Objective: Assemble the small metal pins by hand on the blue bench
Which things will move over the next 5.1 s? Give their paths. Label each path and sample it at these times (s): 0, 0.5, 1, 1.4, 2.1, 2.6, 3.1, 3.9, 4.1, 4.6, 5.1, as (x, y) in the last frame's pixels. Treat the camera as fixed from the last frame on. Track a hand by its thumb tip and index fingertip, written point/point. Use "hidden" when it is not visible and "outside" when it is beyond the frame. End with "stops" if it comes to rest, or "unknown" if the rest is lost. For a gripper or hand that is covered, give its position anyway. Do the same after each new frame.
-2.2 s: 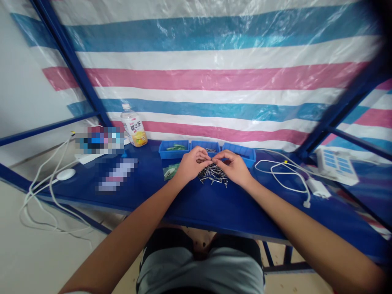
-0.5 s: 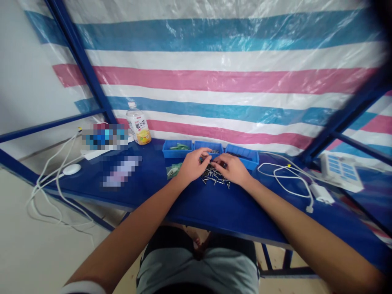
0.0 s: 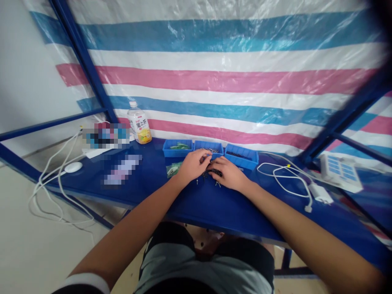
right hand: (211, 173)/(207, 172) (214, 170)/(211, 172) (219, 160)/(217, 157) (218, 160)/(217, 154) (219, 160)/(217, 160) (222, 162)/(217, 154) (220, 160)/(221, 158) (217, 162)/(215, 156) (218, 161)/(216, 161) (216, 163)/(214, 164) (217, 161)/(215, 164)

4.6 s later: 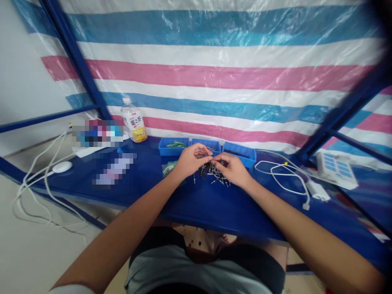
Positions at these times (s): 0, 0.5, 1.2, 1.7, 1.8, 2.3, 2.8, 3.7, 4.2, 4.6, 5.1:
small metal pin: (212, 158) (213, 157) (214, 157) (213, 158) (213, 158) (213, 153) (217, 145) hidden hidden hidden hidden
left hand: (212, 158)/(207, 154) (213, 158)/(213, 156) (214, 160)/(213, 155) (215, 160)/(213, 158) (215, 160)/(213, 158) (212, 157)/(213, 157) (214, 158)/(212, 164) (211, 161)/(210, 165) (211, 161)/(214, 151) (212, 157)/(214, 153) (211, 162)/(218, 150)
right hand: (213, 162)/(211, 163) (214, 160)/(212, 163) (213, 162)/(212, 164) (214, 161)/(213, 161) (213, 161)/(213, 162) (215, 156)/(214, 160) (217, 149)/(215, 153) (217, 167)/(213, 168) (220, 159)/(216, 158) (218, 160)/(216, 158) (215, 161)/(214, 152)

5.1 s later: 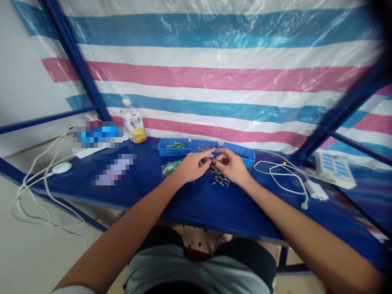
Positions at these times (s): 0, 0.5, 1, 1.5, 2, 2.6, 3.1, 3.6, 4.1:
left hand: (210, 162)/(217, 150) (209, 160)/(214, 152) (209, 159)/(213, 150) (207, 155)/(207, 152) (209, 158)/(209, 157) (211, 158)/(211, 148) (210, 161)/(214, 154) (209, 160)/(206, 139) (209, 159)/(211, 147)
right hand: (214, 161)/(213, 153) (217, 158)/(217, 155) (211, 164)/(210, 159) (214, 160)/(213, 159) (216, 158)/(214, 157) (216, 163)/(210, 153) (214, 161)/(213, 159) (214, 160)/(214, 153) (215, 161)/(212, 161)

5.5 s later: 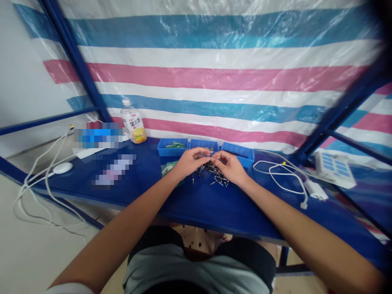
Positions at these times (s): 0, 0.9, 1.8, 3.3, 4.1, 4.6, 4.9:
left hand: (210, 159)/(211, 154) (196, 154)/(202, 145) (206, 161)/(211, 152) (212, 158)/(210, 151) (210, 161)/(208, 158) (210, 161)/(209, 153) (211, 160)/(211, 151)
right hand: (212, 160)/(213, 161) (211, 169)/(209, 166) (217, 159)/(214, 159) (216, 160)/(213, 153) (215, 158)/(214, 151) (212, 164)/(210, 156) (216, 162)/(211, 152)

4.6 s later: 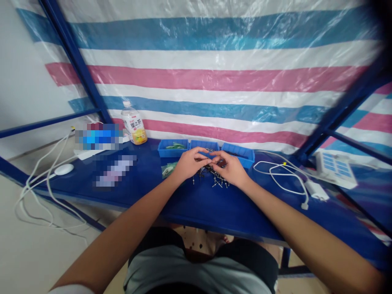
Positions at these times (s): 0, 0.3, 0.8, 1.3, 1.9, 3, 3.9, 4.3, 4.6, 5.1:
right hand: (213, 165)/(210, 156) (217, 162)/(211, 152) (214, 160)/(212, 159) (213, 163)/(210, 156) (214, 162)/(212, 161) (211, 164)/(212, 161) (213, 162)/(211, 162) stops

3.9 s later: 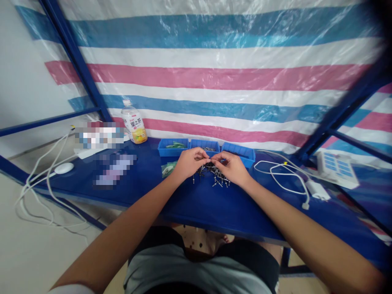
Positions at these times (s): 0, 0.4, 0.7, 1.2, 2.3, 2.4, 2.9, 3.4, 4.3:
left hand: (210, 161)/(208, 159) (212, 161)/(211, 151) (211, 159)/(212, 158) (212, 160)/(215, 157) (207, 153)/(208, 150) (207, 153)/(208, 150) (206, 153)/(208, 150) (209, 159)/(213, 155) (210, 158)/(211, 147)
right hand: (213, 161)/(211, 161) (211, 163)/(210, 164) (212, 160)/(209, 164) (211, 161)/(209, 162) (210, 165)/(210, 162) (211, 169)/(209, 164) (217, 165)/(212, 165) (219, 157)/(218, 156) (214, 165)/(208, 152)

